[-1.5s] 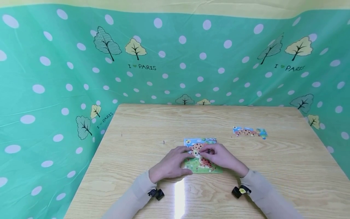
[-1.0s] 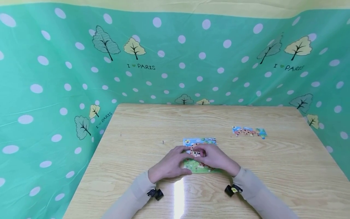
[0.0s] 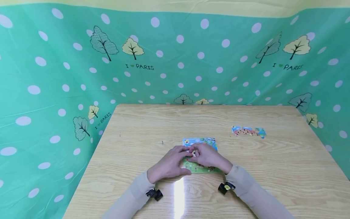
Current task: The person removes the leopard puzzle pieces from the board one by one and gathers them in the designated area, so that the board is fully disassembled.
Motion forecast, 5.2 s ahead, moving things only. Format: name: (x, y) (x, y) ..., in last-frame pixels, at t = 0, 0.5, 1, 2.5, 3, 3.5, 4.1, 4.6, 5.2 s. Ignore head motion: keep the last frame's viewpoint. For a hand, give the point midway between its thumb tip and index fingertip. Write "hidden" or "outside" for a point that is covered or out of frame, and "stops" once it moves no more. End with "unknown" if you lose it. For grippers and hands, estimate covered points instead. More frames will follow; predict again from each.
puzzle piece with leopard's eye and cheek: (192, 154) (192, 153) (191, 153) (201, 150) (207, 150) (213, 150) (221, 147) (229, 146) (236, 144)
right hand: (187, 159) (187, 156) (189, 153) (203, 146) (207, 145) (213, 144) (220, 142) (230, 141) (236, 139)

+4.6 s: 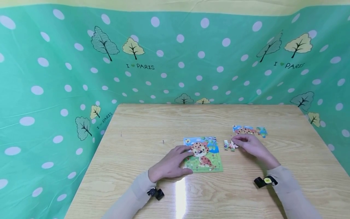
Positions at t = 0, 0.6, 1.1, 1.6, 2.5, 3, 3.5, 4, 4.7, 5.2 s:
puzzle piece with leopard's eye and cheek: (230, 145) (236, 144) (239, 142) stops
right hand: (231, 140) (237, 138) (241, 137) (242, 136) (227, 142) (207, 150) (198, 153) (197, 154) (197, 154) (200, 149)

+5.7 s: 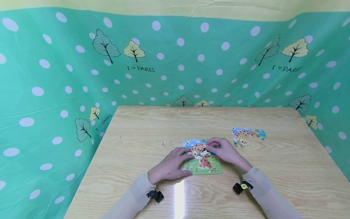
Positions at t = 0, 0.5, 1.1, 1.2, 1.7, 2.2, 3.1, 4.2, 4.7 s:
puzzle piece with leopard's nose: (203, 151) (209, 150) (217, 149) (218, 149) (226, 148) (236, 147) (254, 144) (251, 144) (249, 144)
right hand: (204, 148) (211, 147) (219, 146) (220, 146) (228, 144) (238, 143) (255, 140) (253, 139) (248, 139)

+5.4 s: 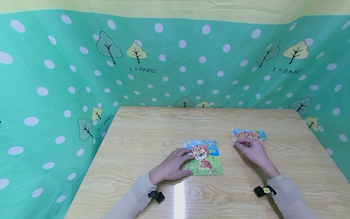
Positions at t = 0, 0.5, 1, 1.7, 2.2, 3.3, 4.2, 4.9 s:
right hand: (234, 143) (224, 146) (213, 152) (205, 158) (205, 158) (208, 153) stops

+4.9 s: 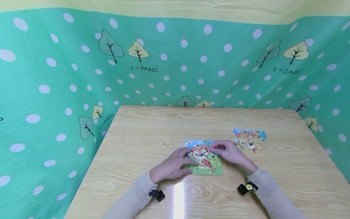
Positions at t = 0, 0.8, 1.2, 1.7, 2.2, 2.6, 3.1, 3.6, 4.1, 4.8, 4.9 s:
blue and green puzzle piece: (213, 155) (222, 151) (232, 149) (242, 146) (252, 146) (259, 146) (266, 147) (264, 147) (265, 147) hidden hidden
right hand: (210, 151) (220, 146) (229, 143) (240, 140) (250, 139) (258, 139) (265, 141) (263, 141) (263, 140) (249, 143) (246, 144)

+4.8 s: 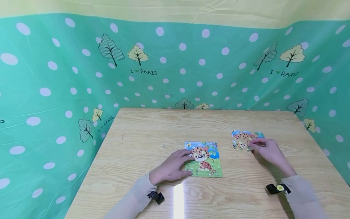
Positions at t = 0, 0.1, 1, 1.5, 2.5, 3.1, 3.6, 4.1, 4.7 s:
right hand: (248, 144) (245, 145) (219, 156) (198, 163) (191, 171) stops

